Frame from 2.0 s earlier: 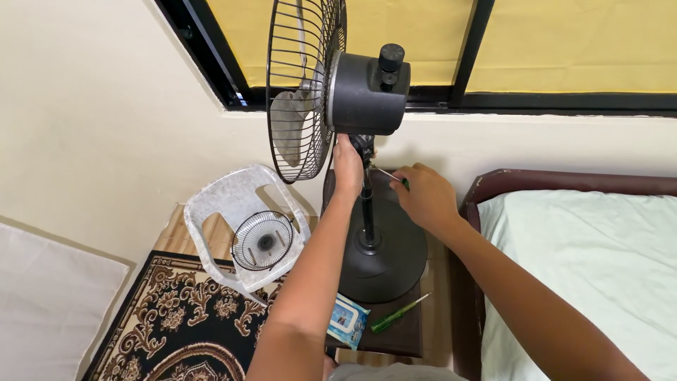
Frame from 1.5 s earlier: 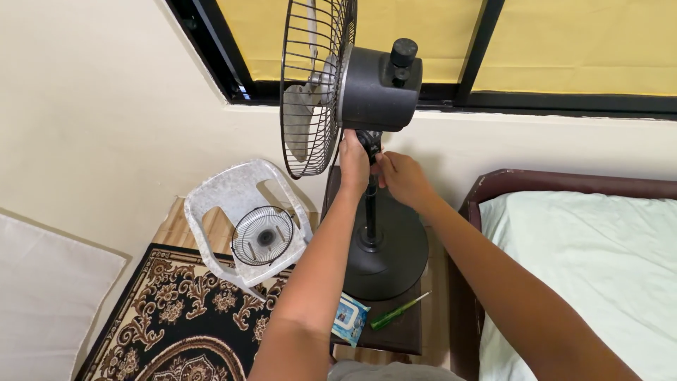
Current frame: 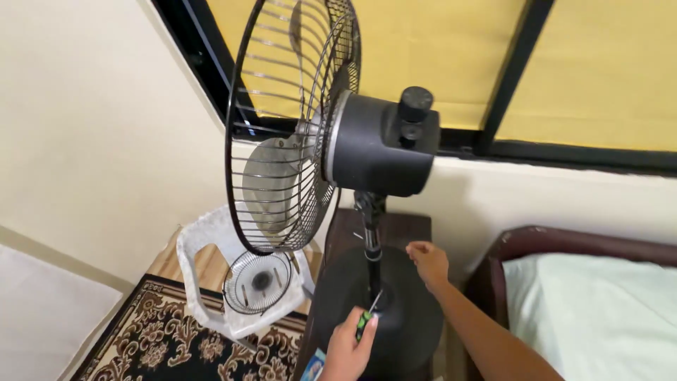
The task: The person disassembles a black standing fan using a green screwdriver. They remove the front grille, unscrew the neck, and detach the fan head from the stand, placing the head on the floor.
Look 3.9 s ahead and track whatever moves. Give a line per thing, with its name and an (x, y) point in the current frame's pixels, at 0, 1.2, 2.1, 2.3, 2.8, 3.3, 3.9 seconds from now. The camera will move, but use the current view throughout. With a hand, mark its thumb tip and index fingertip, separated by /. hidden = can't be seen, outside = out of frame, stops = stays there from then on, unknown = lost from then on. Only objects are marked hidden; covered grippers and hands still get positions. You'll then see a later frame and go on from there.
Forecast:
black fan head with blades and rear grille: (328, 138) (328, 138) (328, 138) (328, 138) (335, 148) (328, 151) (336, 138)
short green and black screwdriver: (365, 319) (340, 262) (358, 265) (364, 280) (440, 226) (445, 160) (452, 147)
left hand: (373, 318)/(367, 322) (343, 260)/(345, 271) (364, 276)/(354, 264) (374, 288)/(359, 271) (399, 211)/(384, 184) (394, 205)/(388, 193) (395, 197)/(387, 173)
right hand: (410, 245)/(409, 247) (391, 235)/(393, 238) (383, 259)/(385, 257) (370, 266)/(367, 261) (451, 201)/(441, 194) (393, 180)/(431, 116) (410, 167)/(441, 107)

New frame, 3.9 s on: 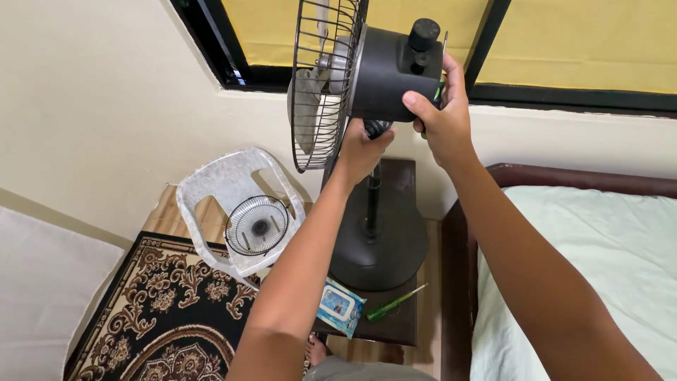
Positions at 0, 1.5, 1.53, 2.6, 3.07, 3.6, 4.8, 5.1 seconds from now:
black fan head with blades and rear grille: (357, 74) (284, 99) (281, 105) (269, 220) (289, 267) (292, 275) outside outside
short green and black screwdriver: (439, 85) (406, 197) (404, 200) (410, 323) (399, 319) (396, 311) (395, 318) (395, 318)
left hand: (393, 132)/(387, 114) (355, 153)/(343, 133) (352, 158)/(340, 139) (297, 279)/(293, 259) (298, 318)/(302, 301) (301, 326)/(305, 311) outside outside
right hand: (409, 98)/(432, 55) (393, 191)/(401, 183) (390, 194)/(396, 187) (399, 310)/(411, 307) (393, 310)/(405, 314) (393, 307)/(408, 317) outside outside

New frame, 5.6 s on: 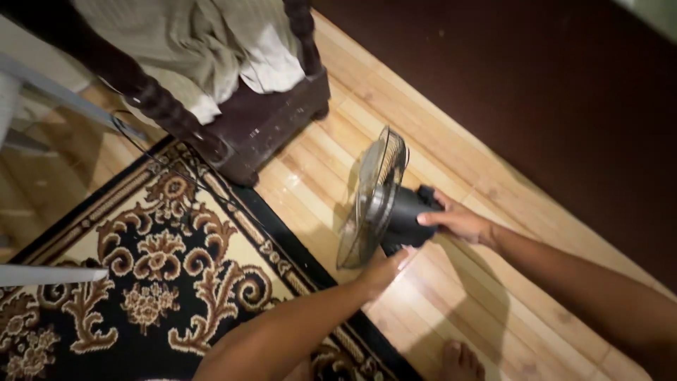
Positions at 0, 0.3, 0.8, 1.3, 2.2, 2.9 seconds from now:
black fan head with blades and rear grille: (385, 210) (385, 203) (394, 201) (388, 205) (385, 218) (363, 215)
left hand: (408, 249)/(410, 238) (409, 247)/(404, 233) (415, 240)/(402, 229) (405, 281)/(386, 280) (368, 221)/(356, 195) outside
right hand: (420, 221)/(413, 195) (422, 219)/(413, 195) (429, 199)/(416, 198) (430, 191)/(422, 195) (420, 194)/(435, 159) (346, 178)/(360, 115)

